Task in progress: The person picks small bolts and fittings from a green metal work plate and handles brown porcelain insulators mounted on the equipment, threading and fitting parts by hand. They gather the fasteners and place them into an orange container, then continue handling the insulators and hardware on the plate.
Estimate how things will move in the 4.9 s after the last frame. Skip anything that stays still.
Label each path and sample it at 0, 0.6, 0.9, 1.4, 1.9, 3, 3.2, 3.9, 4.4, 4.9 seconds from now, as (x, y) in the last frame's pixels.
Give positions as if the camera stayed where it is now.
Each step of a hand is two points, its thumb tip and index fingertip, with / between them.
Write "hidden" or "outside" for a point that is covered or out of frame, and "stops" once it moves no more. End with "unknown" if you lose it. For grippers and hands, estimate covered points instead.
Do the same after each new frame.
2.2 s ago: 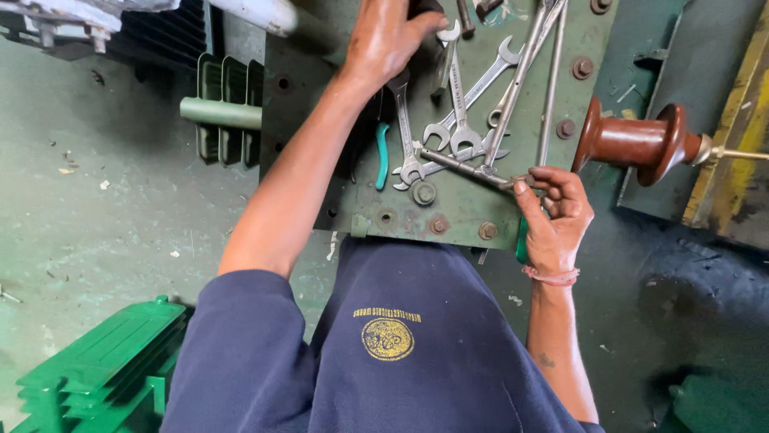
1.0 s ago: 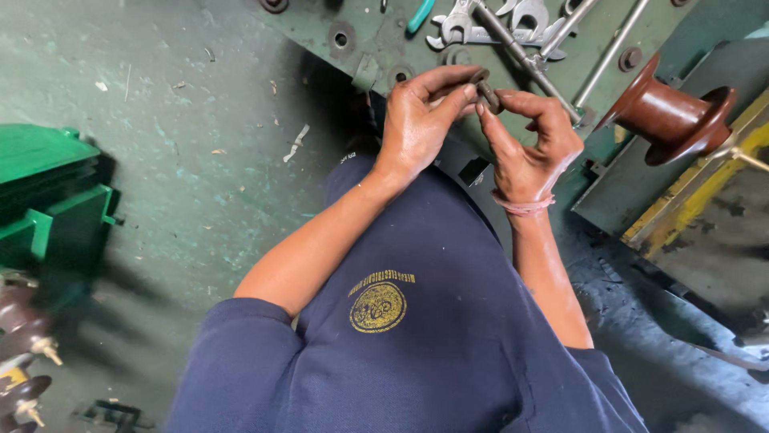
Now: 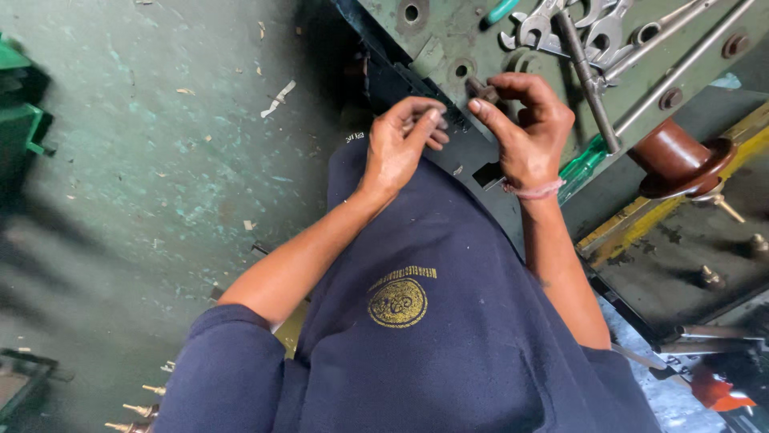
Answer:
rusty hex bolt: (482, 90) (488, 75) (479, 74) (465, 73) stops
rusty flat washer: (488, 94) (478, 86) (473, 82) (464, 75) stops
dark hex bolt: hidden hidden hidden hidden hidden (508, 112) (522, 107) outside stops
left hand: (441, 115)/(448, 106) (475, 72)/(442, 41) (452, 68)/(410, 28) outside outside outside outside outside (356, 25)/outside (361, 24)/outside
right hand: (474, 106)/(497, 85) (449, 95)/(485, 63) (507, 122)/(536, 114) unknown

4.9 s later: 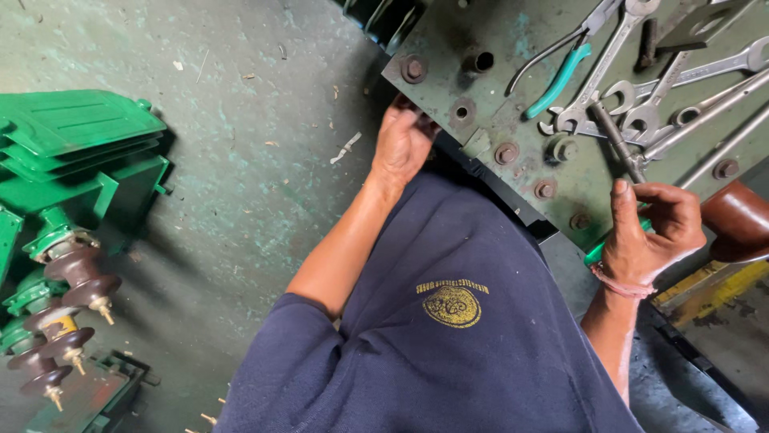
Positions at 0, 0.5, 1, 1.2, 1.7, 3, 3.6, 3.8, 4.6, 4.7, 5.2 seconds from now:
long hex bolt: outside outside outside outside outside outside (761, 5) outside (595, 152) (594, 152) (580, 156)
left hand: (418, 107)/(423, 78) (433, 120)/(439, 96) (434, 132)/(446, 121) (440, 127)/(446, 115) (437, 138)/(441, 128) (434, 134)/(440, 123) (448, 145)/(435, 130) (633, 37)/(633, 25) outside outside unknown
right hand: (622, 192)/(639, 196) (615, 195)/(632, 203) (616, 180)/(631, 187) (684, 128)/(701, 137) (733, 11)/(755, 4) outside (727, 40)/(750, 34) (745, 78)/(768, 69) (556, 176)/(576, 172) (552, 174)/(573, 170) (543, 174)/(567, 175)

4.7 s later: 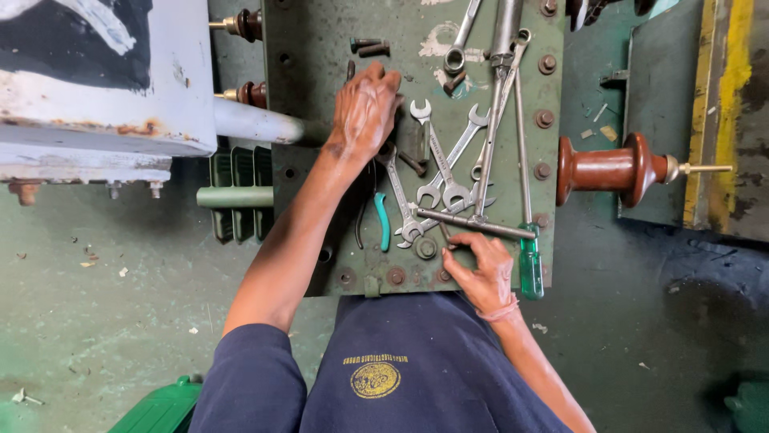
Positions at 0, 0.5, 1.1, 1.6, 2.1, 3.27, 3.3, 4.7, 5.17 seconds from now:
right hand: (446, 253)/(455, 242) (445, 254)/(457, 245) (430, 262)/(433, 253) (487, 306)/(493, 291) (608, 327)/(621, 324) outside outside outside outside

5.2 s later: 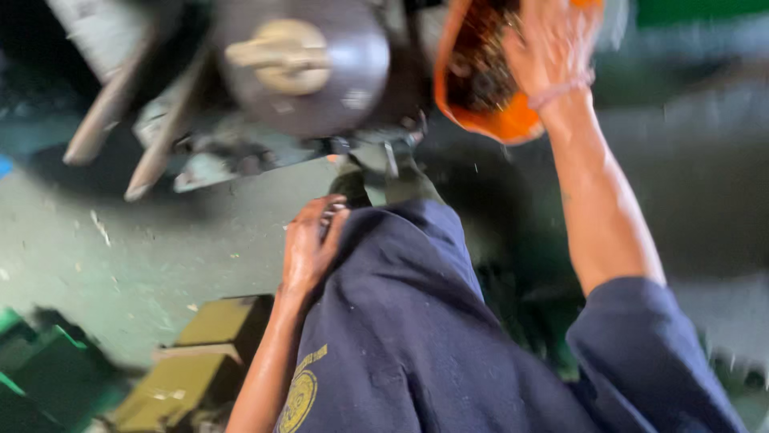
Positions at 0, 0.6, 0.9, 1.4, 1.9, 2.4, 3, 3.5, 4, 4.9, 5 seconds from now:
left hand: (342, 212)/(338, 198) (301, 210)/(292, 200) (235, 202)/(226, 195) (174, 226)/(180, 229) (185, 266)/(188, 264) (140, 292)/(145, 289) (222, 276)/(226, 273) (168, 281)/(179, 282) (93, 218)/(107, 217) (41, 149)/(55, 150) (62, 164)/(76, 169)
right hand: (509, 43)/outside (412, 128)/(426, 119) (244, 194)/(245, 181) (83, 167)/(71, 149) outside outside (30, 212)/(14, 199) (105, 173)/(119, 151) (73, 94)/(95, 68) outside outside

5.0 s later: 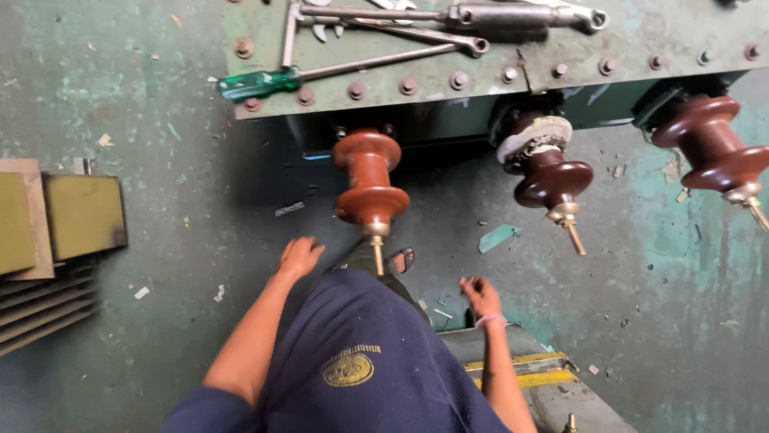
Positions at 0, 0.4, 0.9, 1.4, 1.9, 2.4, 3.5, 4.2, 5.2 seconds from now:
left hand: (324, 244)/(317, 241) (249, 263)/(245, 265) (151, 205)/(152, 209) (99, 44)/(100, 55) outside outside outside outside outside
right hand: (456, 273)/(463, 281) (391, 208)/(398, 196) (21, 69)/(41, 50) outside outside outside outside outside outside

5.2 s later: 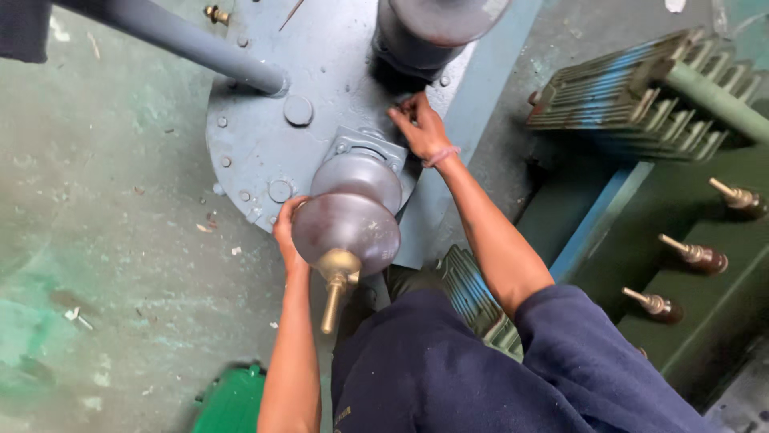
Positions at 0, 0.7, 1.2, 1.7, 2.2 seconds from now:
small steel nut: (402, 107) (441, 399) hidden hidden hidden
left hand: (310, 213)/(307, 202) (430, 335)/(442, 356) outside outside/(701, 427) (698, 411)/(699, 407)
right hand: (389, 111)/(403, 105) (430, 402)/(447, 388) outside outside outside

